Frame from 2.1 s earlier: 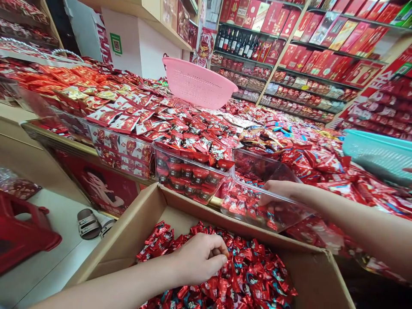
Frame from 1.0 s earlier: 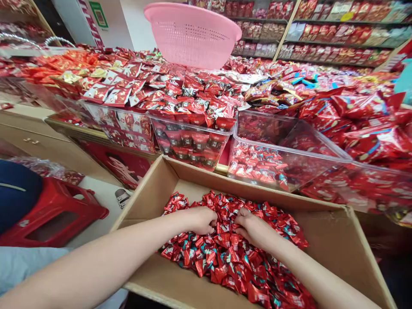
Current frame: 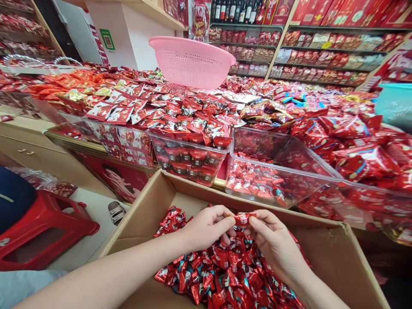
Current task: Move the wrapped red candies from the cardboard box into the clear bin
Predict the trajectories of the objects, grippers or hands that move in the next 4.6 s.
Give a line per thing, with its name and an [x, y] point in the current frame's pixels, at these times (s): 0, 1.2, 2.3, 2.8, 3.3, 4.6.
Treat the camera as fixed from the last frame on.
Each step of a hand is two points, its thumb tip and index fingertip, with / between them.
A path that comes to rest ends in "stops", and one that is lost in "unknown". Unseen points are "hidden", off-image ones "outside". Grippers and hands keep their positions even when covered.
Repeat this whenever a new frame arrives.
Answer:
red wrapped candy: [241, 220] [259, 190] hidden hidden hidden hidden
red wrapped candy: hidden hidden hidden hidden [226, 257] [275, 132]
left hand: [237, 219]/[237, 226] [236, 215]/[232, 213] [226, 241]/[231, 239] [210, 270]/[218, 257] [221, 258]/[228, 245] [232, 231]/[235, 225]
right hand: [252, 220]/[251, 217] [279, 191]/[261, 183] [277, 178]/[276, 179] [236, 247]/[231, 246] [229, 254]/[231, 255] [275, 138]/[279, 137]

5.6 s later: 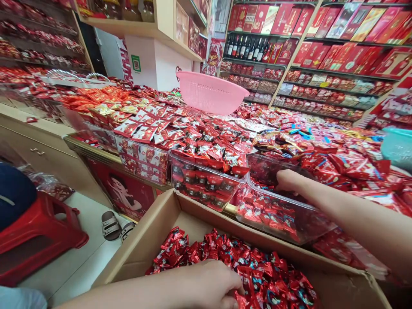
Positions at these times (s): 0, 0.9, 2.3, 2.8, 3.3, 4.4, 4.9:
red wrapped candy: hidden hidden [264, 271] [282, 170] hidden hidden hidden
red wrapped candy: hidden hidden hidden [228, 249] [230, 250] [245, 228] [283, 234]
left hand: outside/[244, 299] [226, 280]/[224, 273] [243, 240]/[240, 238] [232, 260]/[234, 241] [234, 262]/[237, 248] [246, 240]/[238, 209] [256, 275]/[253, 246]
right hand: [277, 189]/[280, 191] [239, 295]/[237, 295] [272, 275]/[277, 277] [278, 173]/[281, 173] unknown

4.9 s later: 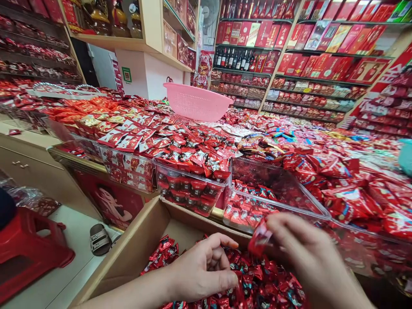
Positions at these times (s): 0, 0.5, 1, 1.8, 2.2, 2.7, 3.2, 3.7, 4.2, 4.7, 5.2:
left hand: [236, 282]/[237, 252] [223, 281]/[231, 279] outside/[235, 303] outside/[230, 303] outside outside/[216, 305] outside/[214, 306] outside/[211, 305] outside/[210, 304] outside/[208, 303] outside
right hand: [268, 223]/[264, 232] [234, 191]/[234, 190] [229, 206]/[232, 200] [233, 213]/[236, 210] [234, 219]/[232, 215] [247, 195]/[243, 193] [244, 196]/[242, 195] [245, 201]/[248, 199] [240, 200]/[243, 202] [246, 200]/[249, 201] [239, 175]/[237, 175]

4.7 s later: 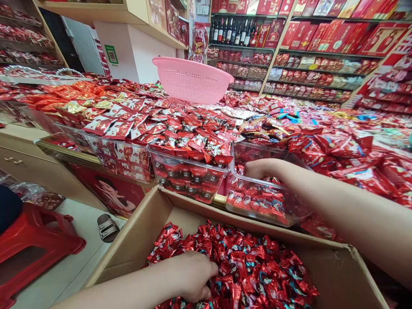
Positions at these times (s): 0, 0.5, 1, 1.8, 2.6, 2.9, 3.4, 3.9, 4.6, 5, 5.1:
red wrapped candy: hidden hidden hidden hidden [236, 254] [236, 254] [232, 236] [242, 253] [233, 253] hidden hidden
left hand: [211, 299]/[212, 281] [204, 303]/[209, 288] [245, 276]/[240, 276] [248, 261]/[240, 253] [237, 253]/[233, 248] [236, 252]/[233, 249] [238, 252]/[231, 227] [247, 255]/[238, 237] [241, 259]/[234, 246] [231, 273]/[236, 269] [218, 299]/[225, 286]
right hand: [247, 185]/[251, 186] [241, 159]/[238, 159] [249, 293]/[241, 272] [271, 274]/[272, 276] [286, 198]/[279, 195] [277, 207]/[286, 206] [259, 183]/[261, 185] [251, 256]/[254, 257] [240, 263]/[245, 261] [253, 166]/[260, 165] [239, 185]/[246, 179]

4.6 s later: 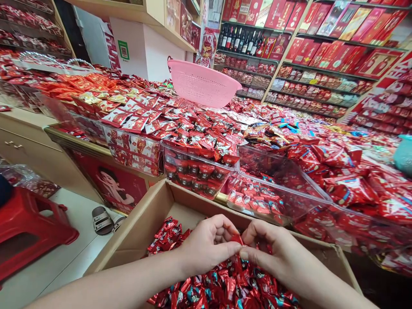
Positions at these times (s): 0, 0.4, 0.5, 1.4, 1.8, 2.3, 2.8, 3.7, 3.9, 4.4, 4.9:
red wrapped candy: hidden hidden hidden hidden [233, 237] [227, 225] [228, 227] [229, 226] stops
left hand: [245, 245]/[238, 235] [232, 261]/[236, 259] [218, 285]/[223, 275] [213, 295]/[214, 290] [236, 229]/[226, 228] [234, 224]/[226, 220] [235, 230]/[228, 224] [234, 241]/[232, 226] [234, 240]/[232, 227] stops
right hand: [243, 248]/[247, 247] [258, 166]/[264, 166] [243, 183]/[250, 179] [243, 196]/[242, 193] [240, 196]/[241, 194] [240, 194]/[241, 193] [243, 196]/[240, 194] [240, 195]/[241, 190] [242, 194]/[241, 190] [241, 197]/[239, 191] [239, 188]/[239, 184]

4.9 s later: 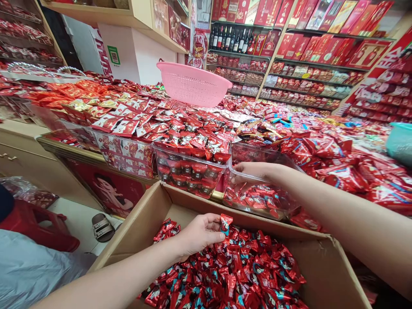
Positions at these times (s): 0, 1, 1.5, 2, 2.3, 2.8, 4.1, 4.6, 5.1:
red wrapped candy: [226, 224] [270, 176] hidden hidden hidden hidden hidden hidden hidden
red wrapped candy: hidden hidden hidden hidden hidden hidden [282, 184] [233, 163] hidden
left hand: [230, 238]/[230, 226] [237, 232]/[235, 240] [229, 259]/[235, 259] [219, 269]/[223, 264] [193, 288]/[205, 279] [211, 280]/[217, 270] [229, 226]/[226, 215] [228, 232]/[226, 224] unknown
right hand: [233, 185]/[232, 182] [276, 190]/[276, 187] [268, 187]/[269, 185] unknown

